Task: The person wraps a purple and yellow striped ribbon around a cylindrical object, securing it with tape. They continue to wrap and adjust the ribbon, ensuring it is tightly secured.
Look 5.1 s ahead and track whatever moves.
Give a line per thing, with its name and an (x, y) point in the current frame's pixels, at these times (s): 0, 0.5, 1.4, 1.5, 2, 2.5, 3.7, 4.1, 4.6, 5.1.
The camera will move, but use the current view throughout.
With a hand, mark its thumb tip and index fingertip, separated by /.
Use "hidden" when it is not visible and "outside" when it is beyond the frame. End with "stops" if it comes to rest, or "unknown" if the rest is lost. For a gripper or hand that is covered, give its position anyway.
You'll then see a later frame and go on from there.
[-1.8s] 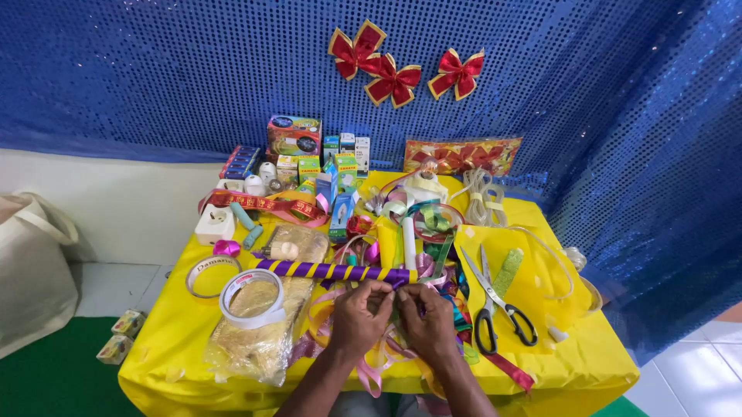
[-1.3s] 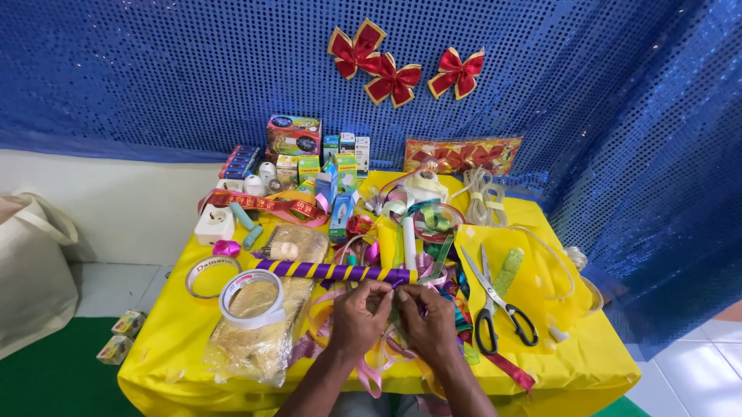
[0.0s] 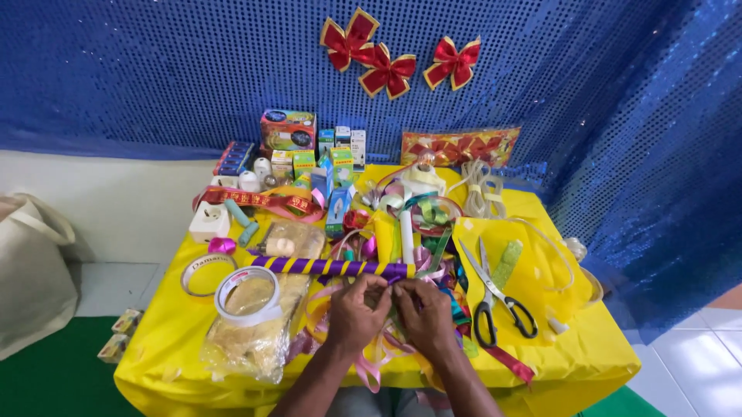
left hand: (393, 292)/(386, 283) (392, 292)/(383, 282) (392, 292)/(382, 286) (392, 292)/(382, 285) (393, 290)/(382, 285) (388, 287)/(378, 279) (386, 286)/(378, 281) (386, 288)/(381, 284) (383, 283)/(365, 248) (382, 284)/(367, 253)
right hand: (397, 289)/(394, 286) (397, 291)/(393, 287) (396, 292)/(394, 290) (397, 291)/(393, 291) (398, 290)/(394, 285) (400, 289)/(396, 287) (410, 285)/(407, 273) (400, 281)/(393, 272) (406, 271)/(400, 277) (408, 264)/(401, 265)

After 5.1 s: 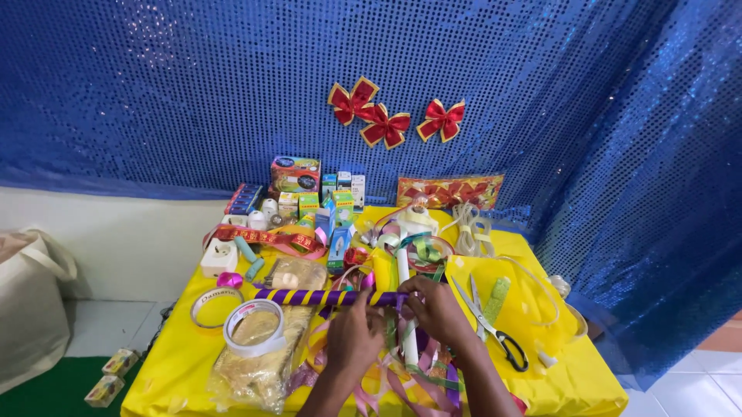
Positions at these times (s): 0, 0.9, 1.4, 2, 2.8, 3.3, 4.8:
yellow tube wrapped in purple ribbon: (333, 298) (342, 298) (332, 270) (339, 280) (338, 285) (340, 284) (325, 291)
left hand: (381, 318)/(367, 288) (396, 311)/(396, 308) (401, 292)/(402, 283) (411, 312)/(408, 296) (405, 313)/(406, 305) (408, 317)/(403, 303) (401, 301)/(396, 303)
right hand: (406, 298)/(399, 299) (421, 324)/(413, 318) (432, 319)/(430, 290) (416, 326)/(426, 306) (411, 338)/(425, 303) (433, 326)/(432, 316) (422, 341)/(434, 309)

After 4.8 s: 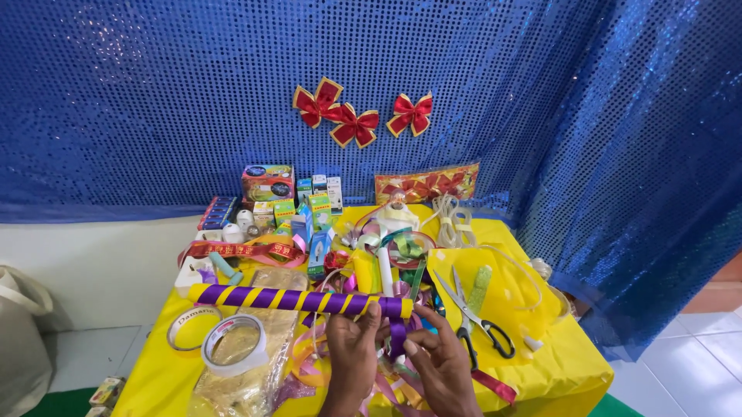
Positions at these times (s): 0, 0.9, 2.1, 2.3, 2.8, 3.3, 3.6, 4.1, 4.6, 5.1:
yellow tube wrapped in purple ribbon: (301, 301) (297, 308) (308, 311) (308, 325) (316, 307) (319, 303) (312, 313) (306, 322) (317, 344) (315, 338)
left hand: (379, 304)/(375, 307) (378, 314)/(374, 302) (396, 345)/(391, 329) (396, 359)/(392, 339) (396, 353)/(393, 340) (395, 342)/(385, 338) (384, 320)/(380, 324) (391, 334)/(382, 342) (402, 378)/(389, 363) (394, 375)/(387, 363)
right hand: (405, 342)/(415, 308) (413, 353)/(406, 329) (425, 323)/(422, 325) (421, 329)/(415, 329) (426, 328)/(419, 331) (427, 338)/(422, 335) (404, 378)/(399, 384) (410, 358)/(408, 361) (427, 340)/(421, 338) (410, 344)/(407, 353)

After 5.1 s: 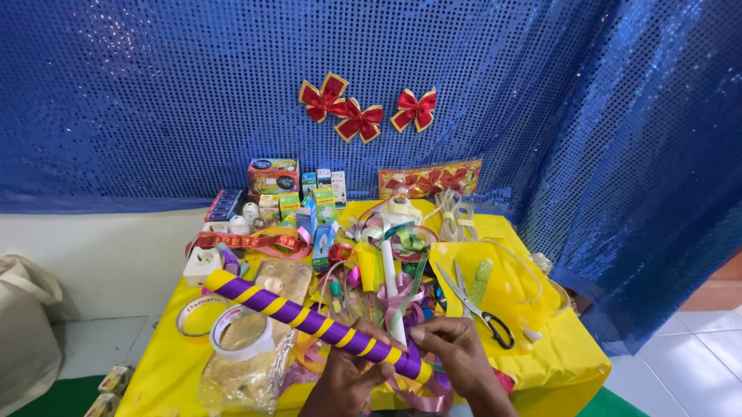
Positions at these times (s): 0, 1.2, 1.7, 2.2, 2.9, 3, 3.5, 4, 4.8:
yellow tube wrapped in purple ribbon: (319, 326) (300, 316) (300, 321) (301, 322) (310, 321) (309, 314) (317, 296) (345, 280) (342, 278)
left hand: (396, 361)/(388, 350) (377, 321)/(367, 322) (382, 321)/(382, 326) (384, 320)/(380, 322) (395, 329)/(396, 311) (396, 327)/(396, 310) (394, 320)/(383, 337) (399, 321)/(385, 337) (356, 284)/(363, 290)
right hand: (411, 334)/(408, 342) (394, 358)/(404, 345) (400, 354)/(402, 348) (394, 353)/(400, 348) (404, 347)/(417, 333) (403, 340)/(411, 331) (404, 334)/(402, 335) (405, 339)/(400, 341) (374, 366)/(358, 366)

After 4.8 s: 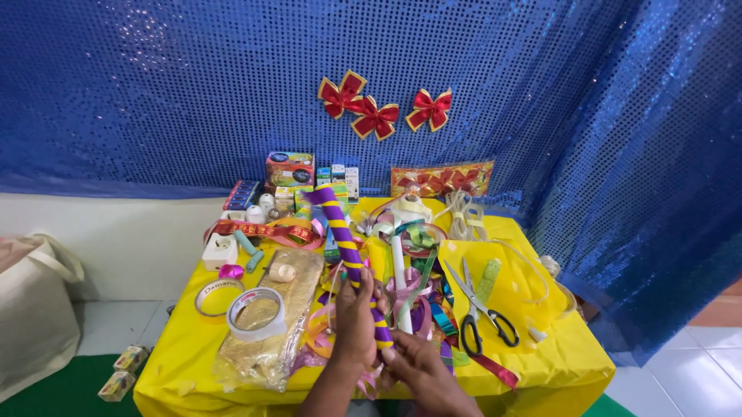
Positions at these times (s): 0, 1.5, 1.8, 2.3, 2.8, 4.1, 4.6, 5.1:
yellow tube wrapped in purple ribbon: (354, 266) (385, 302) (395, 328) (385, 306) (386, 331) (363, 311) (361, 298) (361, 296)
left hand: (366, 273)/(373, 279) (337, 243)/(371, 256) (342, 252)/(354, 258) (319, 239)/(356, 247) (313, 246)/(350, 262) (269, 227)/(307, 233) (255, 237)/(295, 237) (247, 245)/(291, 256)
right hand: (381, 351)/(366, 351) (406, 356)/(386, 352) (425, 365)/(399, 382) (408, 335)/(406, 353) (407, 348)/(390, 378) (422, 358)/(400, 351) (430, 338)/(416, 322) (418, 343)/(422, 307)

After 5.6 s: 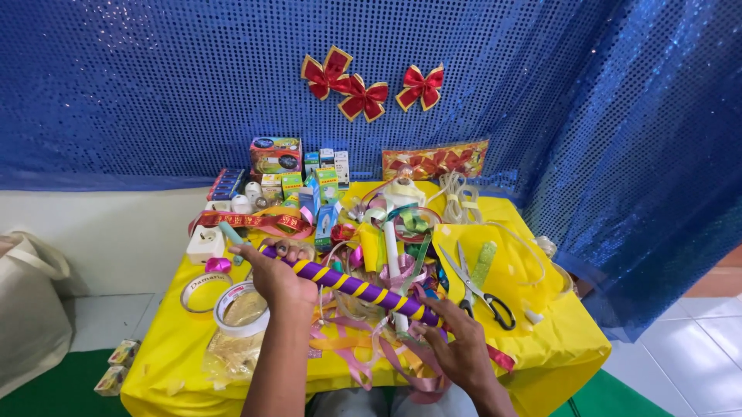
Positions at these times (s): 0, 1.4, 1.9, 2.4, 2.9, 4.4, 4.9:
yellow tube wrapped in purple ribbon: (354, 286) (355, 246) (369, 247) (376, 256) (380, 254) stops
left hand: (231, 244)/(277, 248) (271, 252)/(275, 247) (331, 266)/(319, 264) (348, 292)/(336, 281) (326, 288)/(335, 273) (342, 297)/(347, 281) (344, 298)/(347, 282)
right hand: (418, 326)/(421, 297) (472, 295)/(451, 293) (474, 300)/(461, 297) (461, 311)/(455, 309) (403, 358)/(396, 351) (432, 307)/(429, 309) (441, 296)/(444, 297)

